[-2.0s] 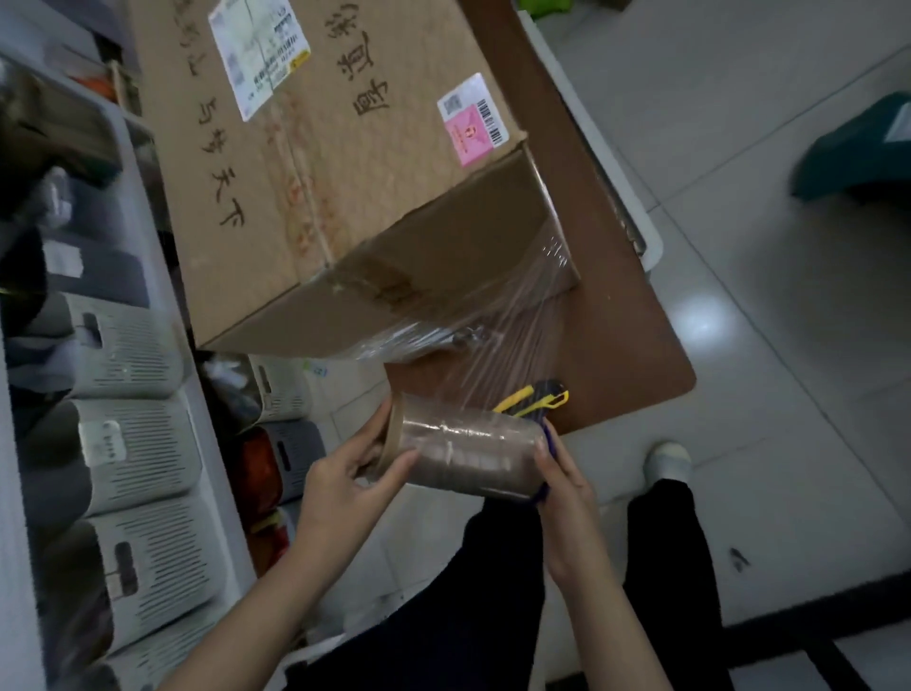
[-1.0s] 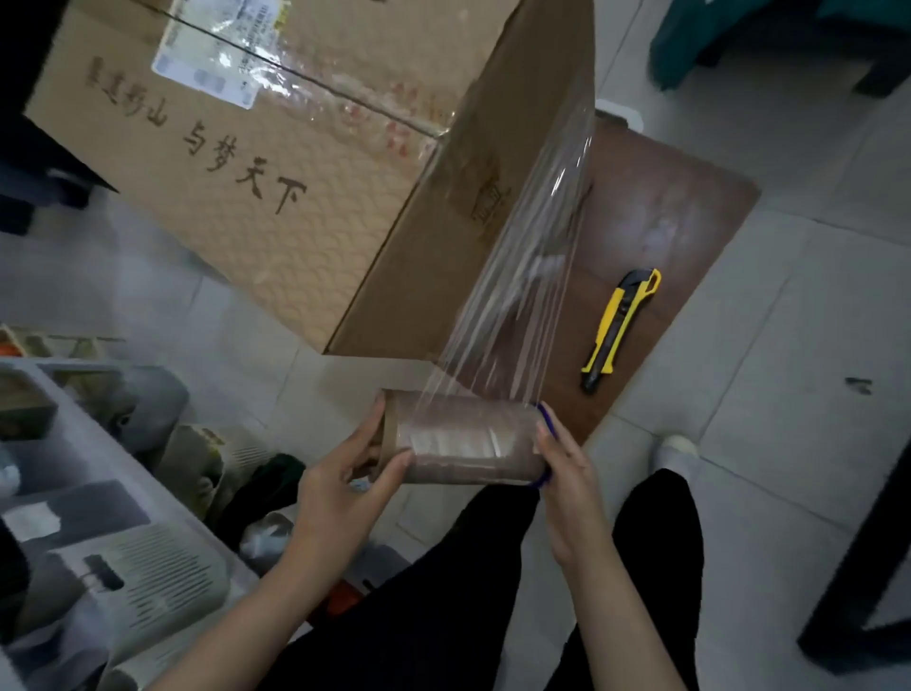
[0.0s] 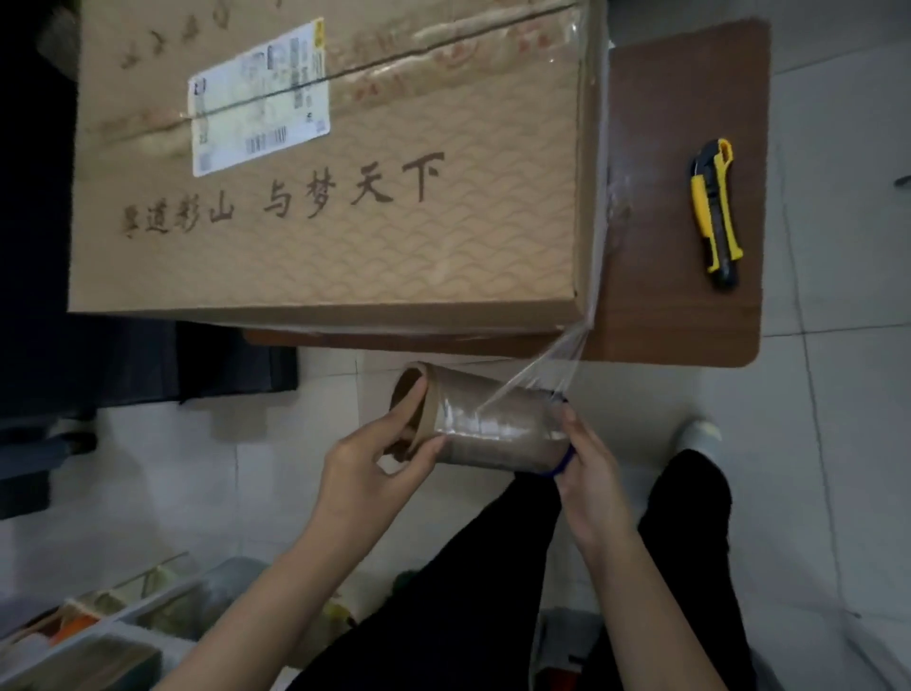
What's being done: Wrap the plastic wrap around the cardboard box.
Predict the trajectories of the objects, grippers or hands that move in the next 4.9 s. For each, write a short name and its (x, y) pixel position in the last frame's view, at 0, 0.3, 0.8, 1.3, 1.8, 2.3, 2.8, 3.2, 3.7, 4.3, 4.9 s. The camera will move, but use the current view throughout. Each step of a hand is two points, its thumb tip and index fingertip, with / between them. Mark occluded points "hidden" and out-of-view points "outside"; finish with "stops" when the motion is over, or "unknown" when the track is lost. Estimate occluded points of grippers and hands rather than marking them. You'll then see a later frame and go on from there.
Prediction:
roll of clear plastic wrap: (484, 422) (453, 414) (391, 409) (271, 421) (193, 394) (145, 357) (147, 265) (133, 258) (160, 214) (137, 117) (189, 7)
left hand: (445, 441)/(421, 372) (408, 425)/(401, 361) (343, 422)/(347, 360) (212, 417)/(225, 376) (124, 403)/(142, 367) (81, 350)/(93, 323) (80, 245)/(101, 227) (75, 230)/(102, 218) (109, 172)/(119, 184) (95, 65)/(117, 85) outside
right hand: (561, 410)/(545, 396) (527, 419)/(518, 400) (465, 437)/(466, 408) (333, 452)/(358, 424) (263, 436)/(287, 405) (212, 398)/(237, 370) (195, 318)/(230, 300) (177, 308)/(205, 297) (187, 278)/(228, 280) (146, 174)/(196, 192) (192, 65)/(213, 85)

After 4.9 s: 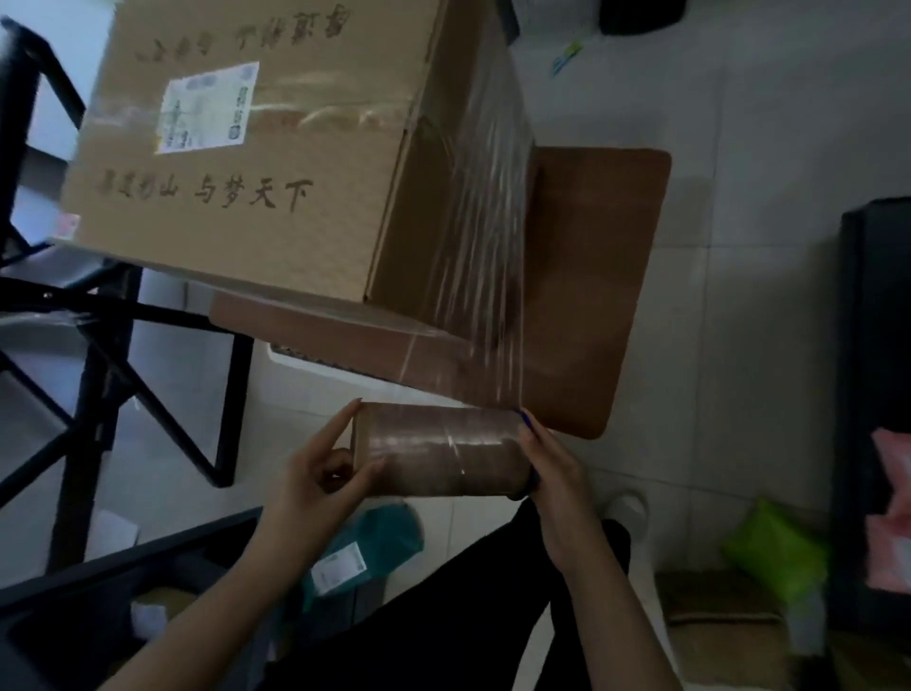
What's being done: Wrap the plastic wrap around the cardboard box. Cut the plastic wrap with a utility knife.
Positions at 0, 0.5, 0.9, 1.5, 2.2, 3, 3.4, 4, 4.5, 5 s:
roll of clear plastic wrap: (441, 450) (408, 444) (368, 439) (305, 436) (221, 379) (144, 290) (123, 245) (164, 151) (164, 122) (238, 102)
left hand: (385, 460)/(363, 392) (353, 438)/(357, 386) (325, 420)/(337, 374) (246, 424)/(257, 374) (174, 353)/(194, 321) (100, 263)/(114, 240) (87, 214)/(106, 197) (131, 112)/(155, 109) (124, 85)/(151, 91) (227, 73)/(242, 87)
right hand: (516, 430)/(513, 411) (479, 442)/(479, 419) (435, 450)/(444, 429) (370, 459)/(388, 437) (269, 420)/(287, 407) (185, 329)/(210, 323) (142, 288)/(190, 284) (180, 199)/(207, 197) (183, 173)/(206, 179) (243, 153)/(256, 147)

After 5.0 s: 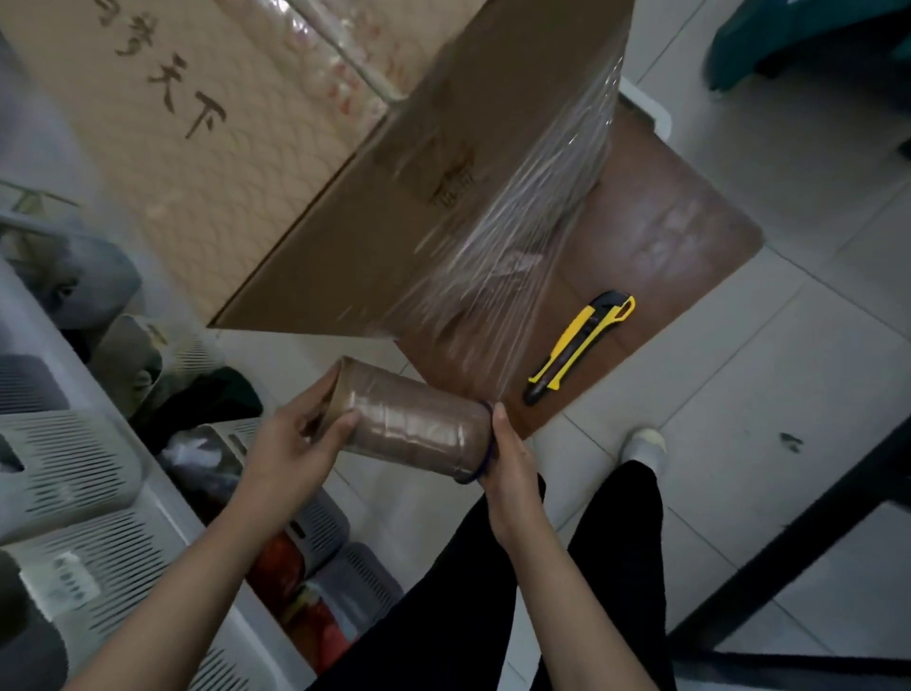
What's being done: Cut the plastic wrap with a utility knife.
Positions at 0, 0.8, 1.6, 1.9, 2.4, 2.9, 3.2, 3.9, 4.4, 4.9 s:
roll of clear plastic wrap: (410, 422) (405, 419) (408, 418) (409, 420) (400, 419) (384, 414) (385, 418) (396, 421) (393, 431) (397, 440)
yellow and black utility knife: (579, 346) (577, 350) (600, 411) (611, 439) (465, 453) (438, 426) (429, 420) (520, 447) (613, 393) (553, 371)
left hand: (360, 414)/(350, 360) (356, 392)/(352, 353) (359, 394)/(348, 350) (359, 393)/(347, 349) (345, 384)/(348, 350) (335, 379)/(338, 345) (338, 378)/(345, 347) (343, 380)/(345, 347) (344, 388)/(347, 354) (343, 397)/(346, 364)
right hand: (490, 409)/(470, 408) (600, 349)/(588, 325) (594, 425)/(576, 409) (619, 415)/(590, 434) (457, 473)/(468, 455) (440, 443)/(449, 406) (431, 436)/(449, 407) (525, 471)/(541, 449) (609, 422)/(633, 385) (434, 409)/(434, 431)

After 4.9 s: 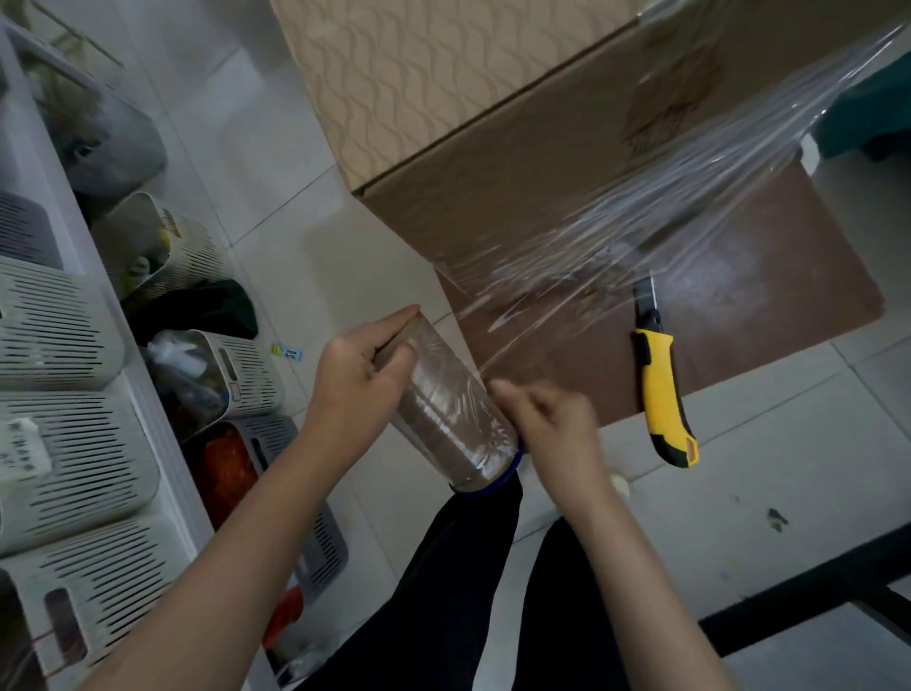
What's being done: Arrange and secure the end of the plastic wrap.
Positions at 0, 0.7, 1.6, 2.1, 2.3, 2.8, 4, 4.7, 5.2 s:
roll of clear plastic wrap: (450, 405) (445, 404) (413, 449) (444, 387) (455, 387) (522, 400) stops
left hand: (407, 341)/(414, 306) (411, 343)/(420, 307) (389, 381)/(397, 347) (444, 361)/(436, 313) (481, 371)/(469, 324) (603, 441)/(535, 327) (570, 262)/(569, 274) (552, 259)/(550, 278) (515, 267)/(517, 267)
right hand: (497, 384)/(493, 407) (464, 346)/(460, 340) (531, 320)/(536, 318) (457, 356)/(458, 349) (482, 367)/(483, 361) (553, 365)/(543, 349) (630, 318)/(592, 312) (609, 339)/(601, 323) (584, 407)/(588, 389)

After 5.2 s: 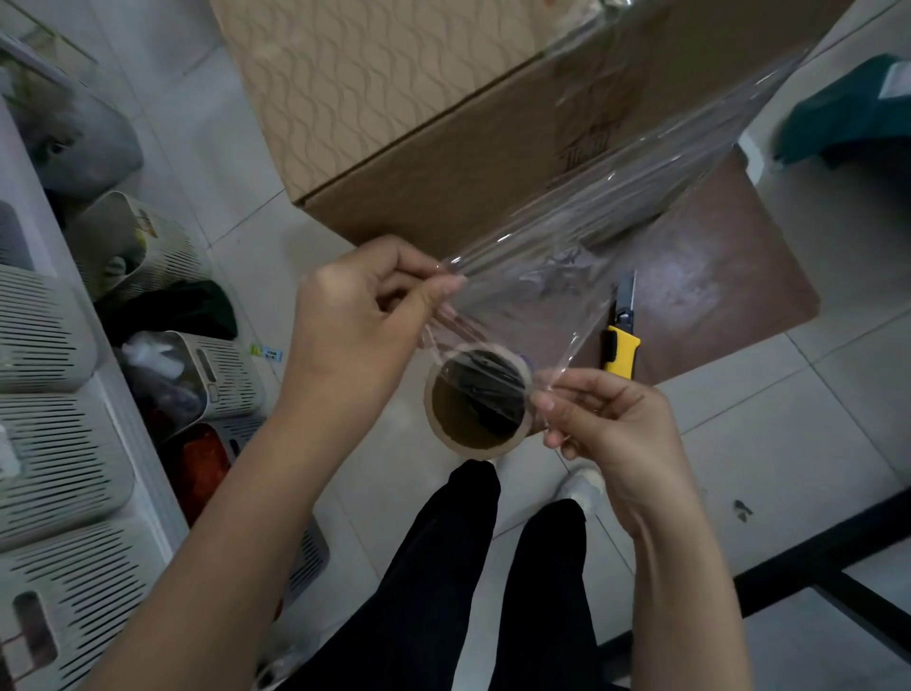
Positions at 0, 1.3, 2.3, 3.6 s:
left hand: (458, 270)/(457, 270) (374, 248)/(353, 244) (371, 217)/(344, 206) (420, 331)/(417, 228)
right hand: (533, 401)/(535, 384) (424, 327)/(438, 335) (422, 297)/(446, 344) (514, 303)/(497, 303)

